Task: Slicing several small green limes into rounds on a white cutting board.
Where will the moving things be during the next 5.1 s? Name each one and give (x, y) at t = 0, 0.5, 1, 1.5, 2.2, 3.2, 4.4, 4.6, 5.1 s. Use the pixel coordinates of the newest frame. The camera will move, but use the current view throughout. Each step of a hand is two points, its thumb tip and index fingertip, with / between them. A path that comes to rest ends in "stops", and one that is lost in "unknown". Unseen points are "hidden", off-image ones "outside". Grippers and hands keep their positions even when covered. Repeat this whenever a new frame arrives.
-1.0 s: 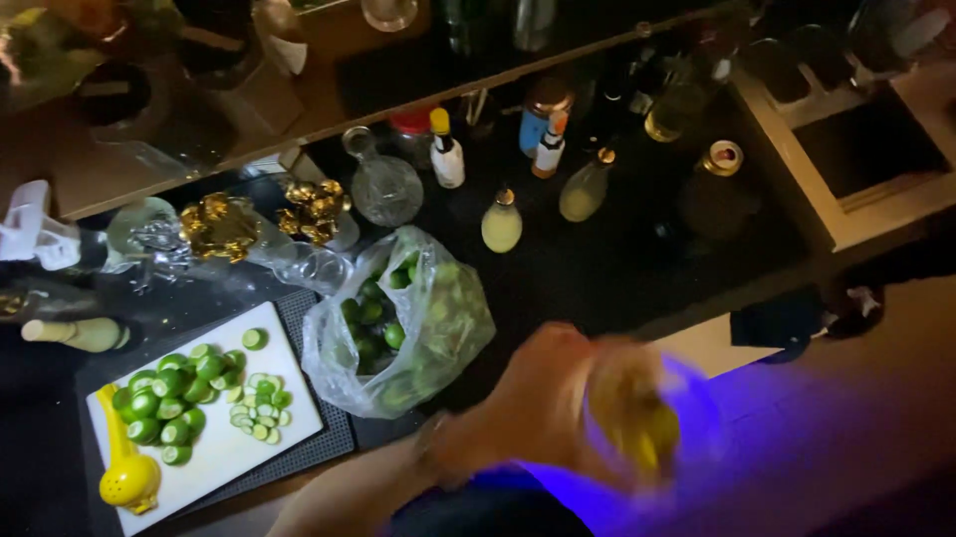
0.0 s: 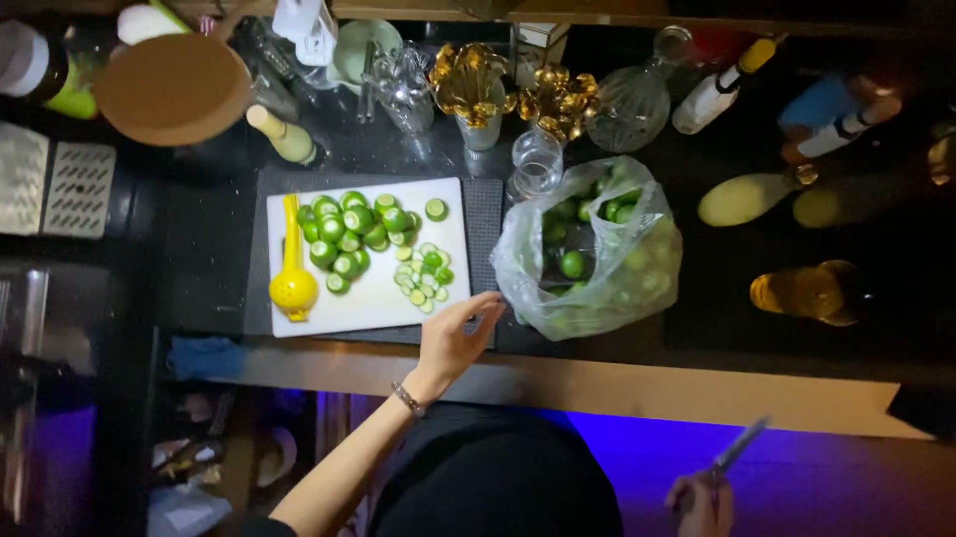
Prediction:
small knife: hidden (587, 431) (481, 312) (476, 299) (457, 309) (468, 319) (469, 296) (469, 296) (462, 282)
left hand: (512, 318)/(512, 306) (553, 247)/(564, 218) (440, 294)/(426, 277) (435, 306)/(428, 286) (437, 309)/(427, 294) (438, 306)/(428, 292) (442, 299)/(436, 283) stops

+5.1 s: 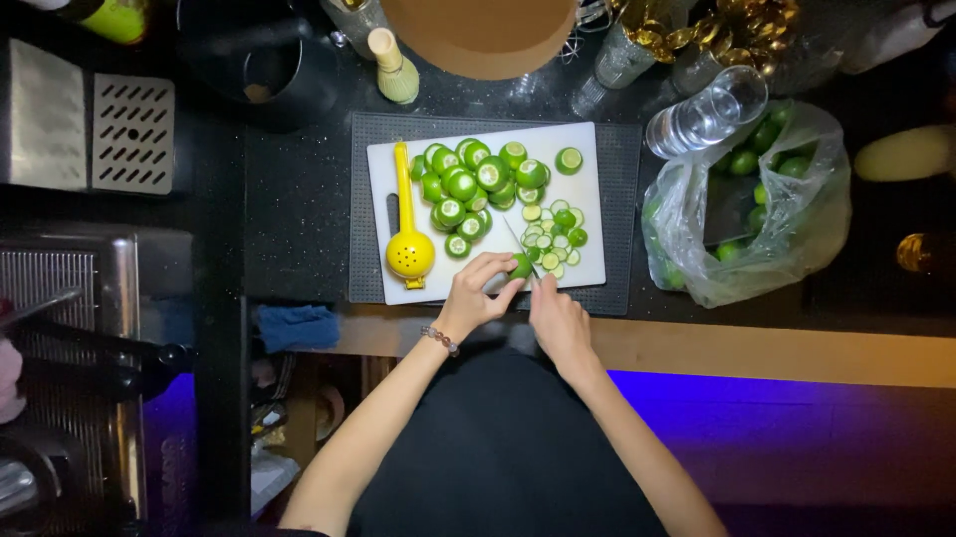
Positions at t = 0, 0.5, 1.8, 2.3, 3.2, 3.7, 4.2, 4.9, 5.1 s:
small knife: (526, 257) (533, 278) (519, 272) (522, 280) (525, 305) (559, 316) (566, 317) (535, 299) (546, 305)
small green lime: (520, 265) (516, 268) (517, 266) (511, 266) (487, 269) (510, 267) (533, 264) (497, 267) (496, 270)
left hand: (518, 281)/(513, 264) (517, 281)/(512, 260) (515, 278)/(509, 262) (506, 272)/(497, 254) (485, 282)/(479, 267) (573, 172)/(576, 165) (539, 269)/(519, 257) (500, 280)/(488, 255) (500, 283)/(486, 260)
right hand: (539, 294)/(550, 298) (539, 302)/(550, 307) (530, 297)/(545, 303) (523, 305)/(537, 311) (546, 333)/(558, 338) (573, 349)/(579, 357) (580, 343)/(588, 350) (553, 322)/(566, 327) (570, 333)/(580, 338)

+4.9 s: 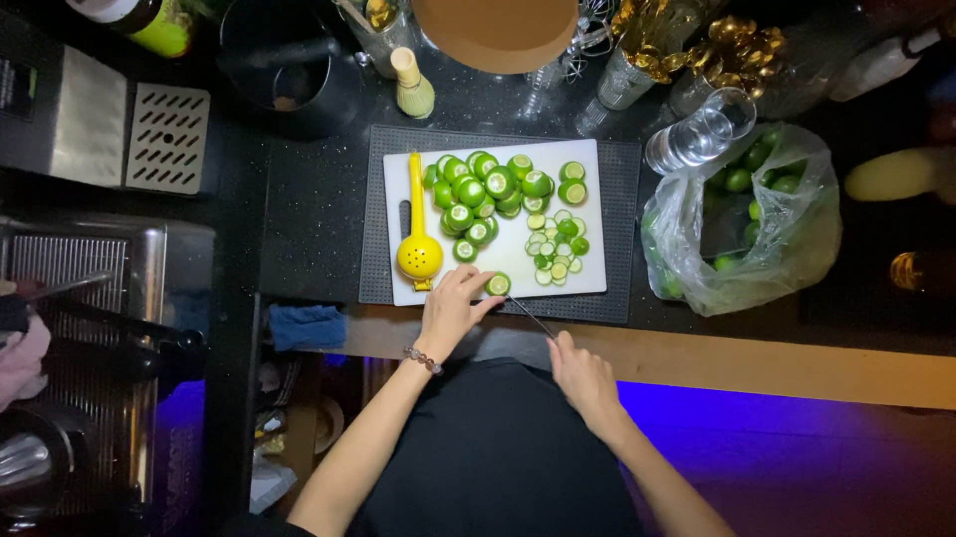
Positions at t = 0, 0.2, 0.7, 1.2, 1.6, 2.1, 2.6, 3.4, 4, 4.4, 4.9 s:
small knife: (535, 319) (545, 325) (590, 348) (610, 386) (586, 355) (541, 304) (526, 302) (526, 308) (537, 290) (528, 295) (534, 306)
small green lime: (497, 283) (496, 287) (562, 178) (564, 182) (566, 186) stops
small green lime: hidden hidden hidden hidden (693, 237) (509, 290) (509, 287) (507, 287) (509, 286) stops
left hand: (500, 299)/(490, 275) (501, 301)/(488, 279) (565, 200)/(558, 182) (694, 204)/(692, 195) (691, 255)/(700, 224) (507, 305)/(513, 269) (515, 300)/(507, 278) stops
right hand: (552, 342)/(565, 348) (569, 354)/(578, 359) (596, 370)/(597, 385) (607, 420)/(603, 418) (591, 378)/(588, 384) (549, 332)/(558, 341) (538, 328)/(541, 341) (530, 325)/(544, 336) (546, 321)/(550, 334) (540, 324)/(549, 334) (544, 330)/(559, 344)

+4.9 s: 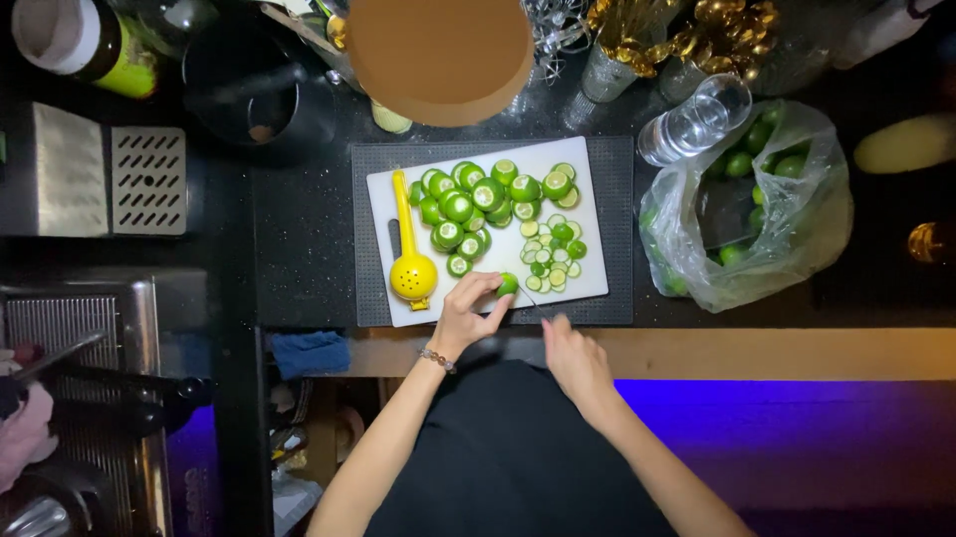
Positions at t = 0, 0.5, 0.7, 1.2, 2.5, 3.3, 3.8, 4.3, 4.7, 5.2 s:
small knife: (533, 304) (531, 306) (528, 294) (525, 301) (524, 303) (556, 326) (557, 338) (546, 287) (514, 313) (559, 311)
small green lime: (506, 283) (510, 287) (507, 286) (508, 284) (478, 287) (483, 294) (483, 291) (483, 288) (471, 291) (457, 269)
left hand: (508, 298)/(498, 284) (509, 298)/(500, 283) (508, 300)/(500, 283) (505, 297)/(496, 285) (482, 303)/(482, 284) (485, 304)/(477, 284) (526, 281)/(515, 265) (495, 302)/(486, 279) (477, 305)/(463, 272) (469, 282)/(453, 262)
right hand: (545, 328)/(562, 340) (532, 317)/(548, 329) (540, 324)/(555, 335) (535, 328)/(549, 340) (544, 331)/(553, 341) (577, 353)/(587, 363) (575, 361)/(583, 373) (559, 311)/(571, 324) (532, 330)/(549, 339) (580, 342)/(583, 347)

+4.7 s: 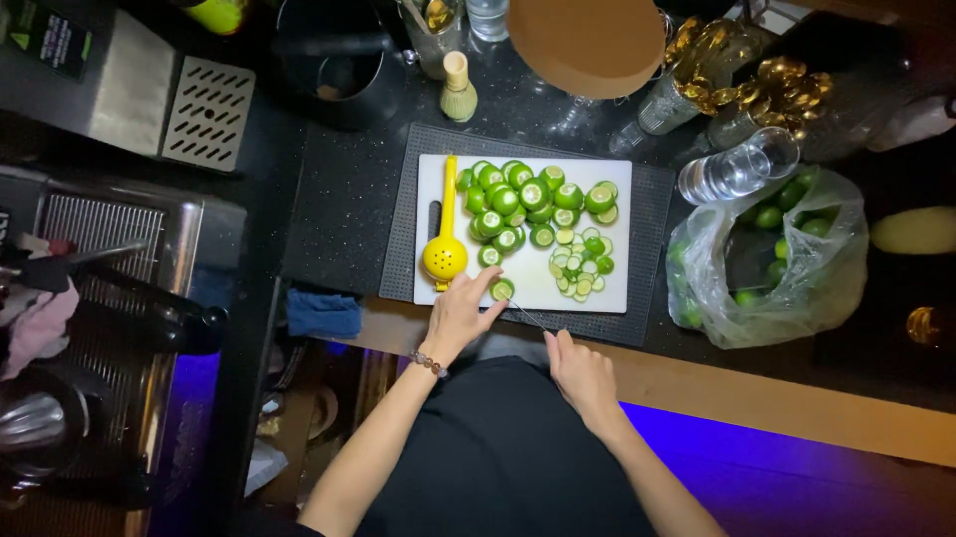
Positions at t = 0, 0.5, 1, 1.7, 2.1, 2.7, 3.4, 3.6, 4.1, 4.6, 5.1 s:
small knife: (533, 321) (575, 327) (604, 372) hidden hidden hidden (529, 324) (544, 312) (532, 294) (531, 299) (539, 312)
small green lime: (502, 289) (496, 264) hidden hidden hidden hidden hidden hidden hidden hidden hidden
small green lime: hidden hidden hidden hidden hidden hidden (537, 288) (514, 295) (499, 286) (510, 294) (509, 292)
small green lime: hidden hidden hidden hidden hidden hidden (513, 327) (491, 323) (487, 300) (489, 309) (484, 310)
left hand: (504, 303)/(498, 269) (504, 278)/(494, 257) (624, 264)/(640, 250) (781, 222)/(798, 196) (824, 215)/(841, 183) (754, 246)/(763, 210) (519, 279)/(553, 267) (499, 285)/(526, 262) (513, 298)/(496, 261) (518, 302)/(505, 275) (512, 304)/(501, 286)
right hand: (550, 340)/(563, 352) (592, 360)/(592, 367) (611, 398)/(604, 412) (564, 460)/(561, 459) unknown

